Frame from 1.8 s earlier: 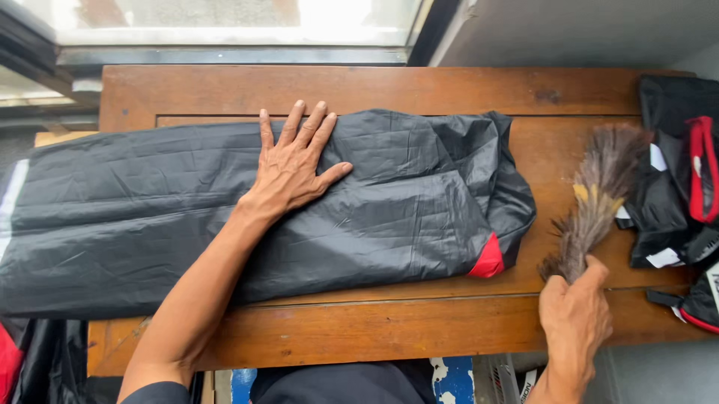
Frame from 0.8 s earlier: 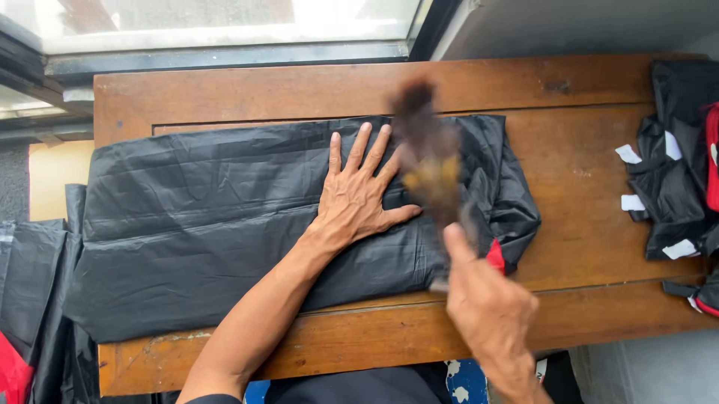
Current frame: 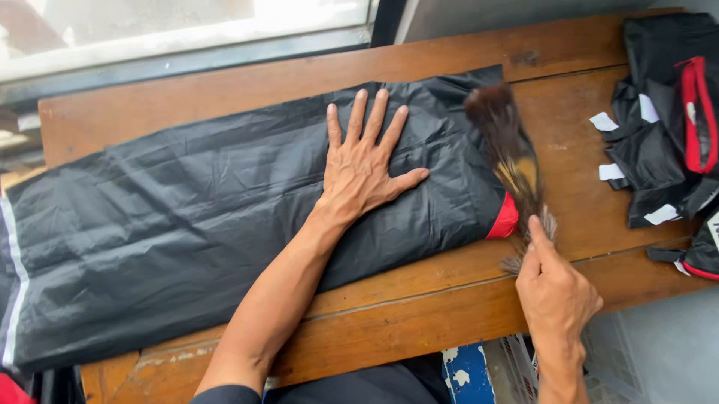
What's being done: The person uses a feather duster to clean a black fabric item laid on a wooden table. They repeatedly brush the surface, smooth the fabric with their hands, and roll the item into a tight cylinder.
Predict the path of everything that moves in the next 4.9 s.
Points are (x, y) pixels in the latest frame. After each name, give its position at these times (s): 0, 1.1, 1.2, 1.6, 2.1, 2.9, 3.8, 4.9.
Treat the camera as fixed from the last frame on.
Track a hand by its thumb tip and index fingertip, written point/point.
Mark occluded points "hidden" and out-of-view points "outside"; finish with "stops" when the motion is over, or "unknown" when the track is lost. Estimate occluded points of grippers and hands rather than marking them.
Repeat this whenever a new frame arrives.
brown feather duster: (520, 185) (591, 172) (591, 172) (591, 172) (585, 167) (406, 165) (513, 140) (408, 148)
folded black fabric garment with white stripe and red corner: (236, 213) (236, 213) (236, 213) (236, 213) (236, 213) (263, 210) (288, 191) (314, 184)
left hand: (426, 172)/(406, 106) (433, 184)/(411, 109) (434, 185)/(412, 108) (433, 184)/(412, 106) (433, 179)/(405, 105) (408, 138)/(375, 81) (416, 146)/(403, 98) (359, 159)/(341, 111)
right hand: (541, 250)/(537, 223) (368, 268)/(395, 202) (378, 263)/(408, 198) (402, 258)/(443, 189) (568, 221)/(596, 189) (415, 217)/(401, 184) (513, 189)/(506, 160) (426, 189)/(419, 159)

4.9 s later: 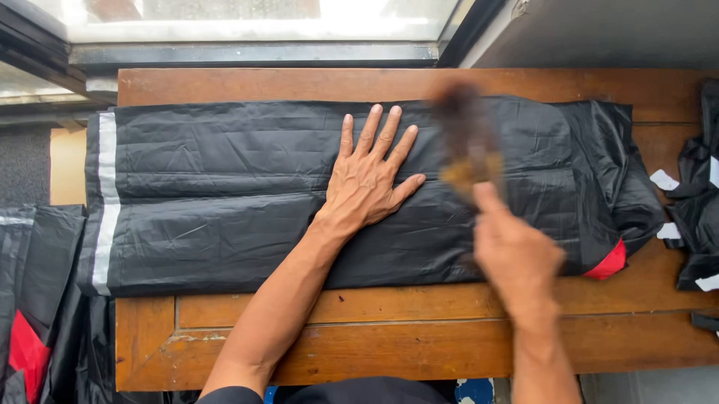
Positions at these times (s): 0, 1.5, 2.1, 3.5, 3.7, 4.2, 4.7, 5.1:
brown feather duster: (473, 174) (428, 186) (429, 194) (555, 200) (454, 222) (591, 238) (572, 205) (393, 182)
folded black fabric garment with white stripe and red corner: (365, 191) (397, 190) (388, 188) stops
left hand: (423, 177)/(416, 127) (402, 181)/(394, 137) (396, 177)/(385, 129) (397, 175)/(373, 124) (410, 210)/(405, 156) (438, 248)/(426, 178) (439, 253)/(426, 179) (401, 205)/(382, 149)
right hand: (484, 218)/(481, 186) (444, 236)/(432, 207) (440, 248)/(436, 213) (538, 246)/(549, 217) (455, 273)/(460, 243) (569, 281)/(583, 255) (551, 253)/(564, 222) (386, 240)/(395, 246)

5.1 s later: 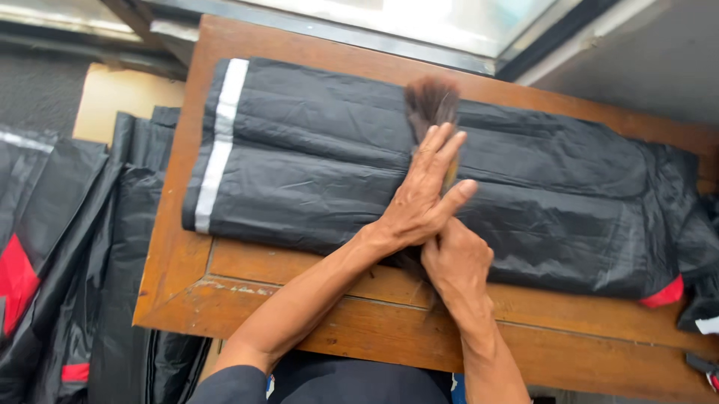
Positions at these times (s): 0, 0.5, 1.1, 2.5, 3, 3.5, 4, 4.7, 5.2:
brown feather duster: (447, 174) (376, 137) (374, 164) (330, 170) (270, 130) (371, 199) (244, 161) (343, 151) (383, 191)
left hand: (471, 189)/(463, 135) (422, 220)/(409, 163) (420, 250)/(425, 196) (336, 192)/(324, 150) (268, 148)/(257, 107) (389, 235)/(380, 187) (261, 151)/(245, 119) (255, 133)/(238, 109) (353, 189)/(346, 146)
right hand: (428, 228)/(435, 236) (397, 243)/(401, 203) (396, 202)/(402, 175) (413, 156)/(418, 138) (400, 155)/(404, 134) (399, 155)/(404, 136) (341, 176)/(353, 147) (372, 229)/(376, 192) (400, 263)/(403, 228)

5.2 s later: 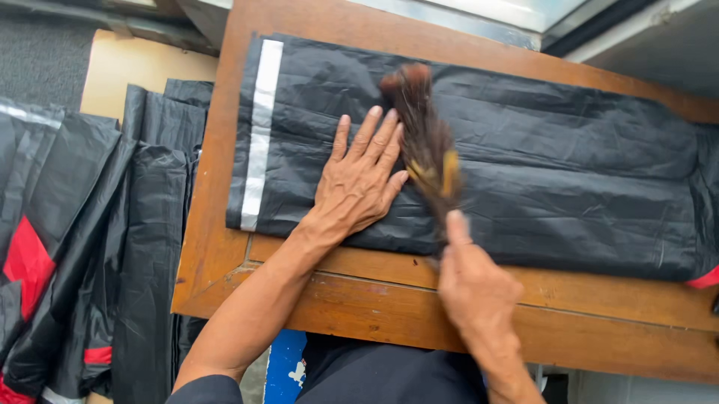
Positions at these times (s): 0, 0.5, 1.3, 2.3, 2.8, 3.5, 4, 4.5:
brown feather duster: (435, 174) (463, 203) (628, 227) (639, 224) (607, 187) (642, 221) (656, 254) (666, 249)
folded black fabric garment with white stripe and red corner: (489, 168) (489, 168) (489, 168) (489, 168) (473, 172) (417, 177) (401, 176) (433, 173)
left hand: (407, 172)/(403, 125) (465, 195)/(477, 151) (574, 261)/(587, 204) (599, 255)/(614, 200) (557, 135)/(569, 103) (498, 138)/(509, 98) (504, 136)/(514, 95) (540, 134)/(554, 89)
right hand: (452, 250)/(457, 214) (462, 275)/(461, 245) (616, 309)/(616, 281) (641, 293)/(648, 270) (594, 262)/(610, 232) (619, 292)/(630, 269) (648, 323)/(653, 300) (645, 315)/(657, 292)

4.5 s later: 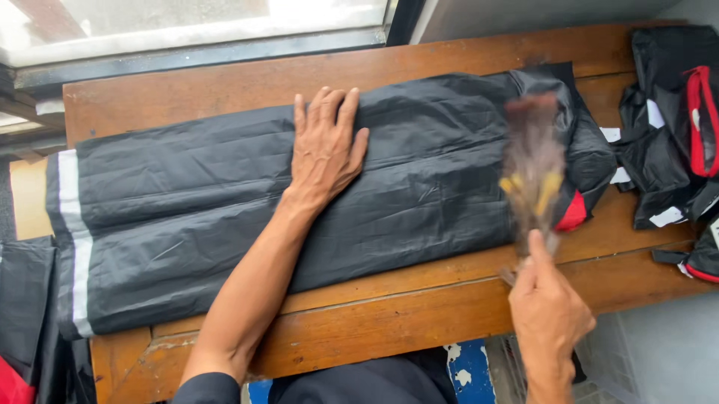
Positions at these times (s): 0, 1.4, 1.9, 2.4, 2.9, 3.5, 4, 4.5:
brown feather duster: (532, 193) (493, 144) (341, 261) (233, 247) (205, 221) (277, 169) (146, 316) (320, 184)
folded black fabric garment with white stripe and red corner: (328, 189) (356, 178) stops
left hand: (366, 132)/(355, 90) (372, 177)/(344, 121) (332, 127)/(319, 97) (356, 156)/(345, 107) (351, 101)/(357, 91) (360, 117)/(358, 94) (347, 107)/(353, 96) (238, 115)/(230, 90)
right hand: (534, 263)/(538, 237) (504, 209)/(501, 185) (378, 331)/(352, 317) (331, 325)/(312, 283) (221, 345)/(222, 320) (227, 368)/(232, 356) (239, 354)/(256, 347) (335, 262)/(332, 222)

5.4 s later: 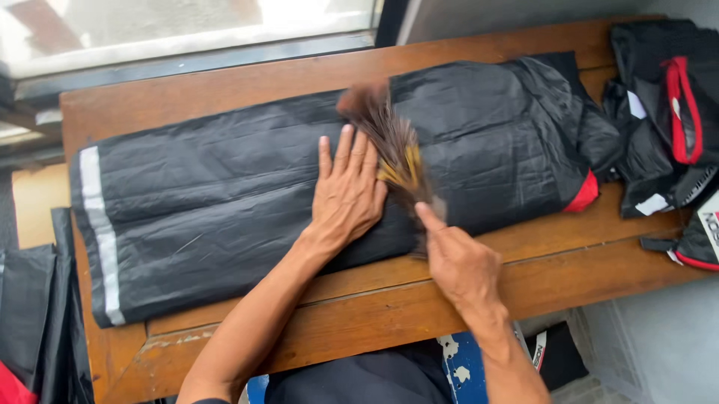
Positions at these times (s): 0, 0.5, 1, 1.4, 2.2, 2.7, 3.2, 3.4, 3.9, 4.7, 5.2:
brown feather duster: (401, 171) (422, 199) (563, 184) (488, 172) (555, 155) (569, 146) (521, 104) (467, 124) (462, 184) (544, 204) (476, 178)
folded black fabric garment with white stripe and red corner: (346, 174) (346, 174) (258, 189) (233, 212) (283, 192) (375, 157) (377, 154) (379, 151) (379, 151) (379, 151) (343, 170)
left hand: (378, 184)/(374, 138) (429, 237)/(399, 220) (368, 261)/(360, 203) (475, 253)/(462, 189) (502, 233)/(494, 180) (484, 175)/(465, 107) (465, 217)/(439, 131) (465, 218)/(440, 133) (470, 251)/(450, 151) (473, 248)/(448, 145) (423, 236)/(387, 139)
right hand: (434, 233)/(415, 209) (459, 259)/(450, 234) (559, 258)/(568, 238) (501, 245)/(501, 221) (552, 220)/(555, 201) (561, 221)/(570, 199) (526, 162)/(527, 147) (496, 170)/(495, 166) (487, 250)/(481, 228) (556, 261)/(553, 249) (491, 255)/(490, 232)

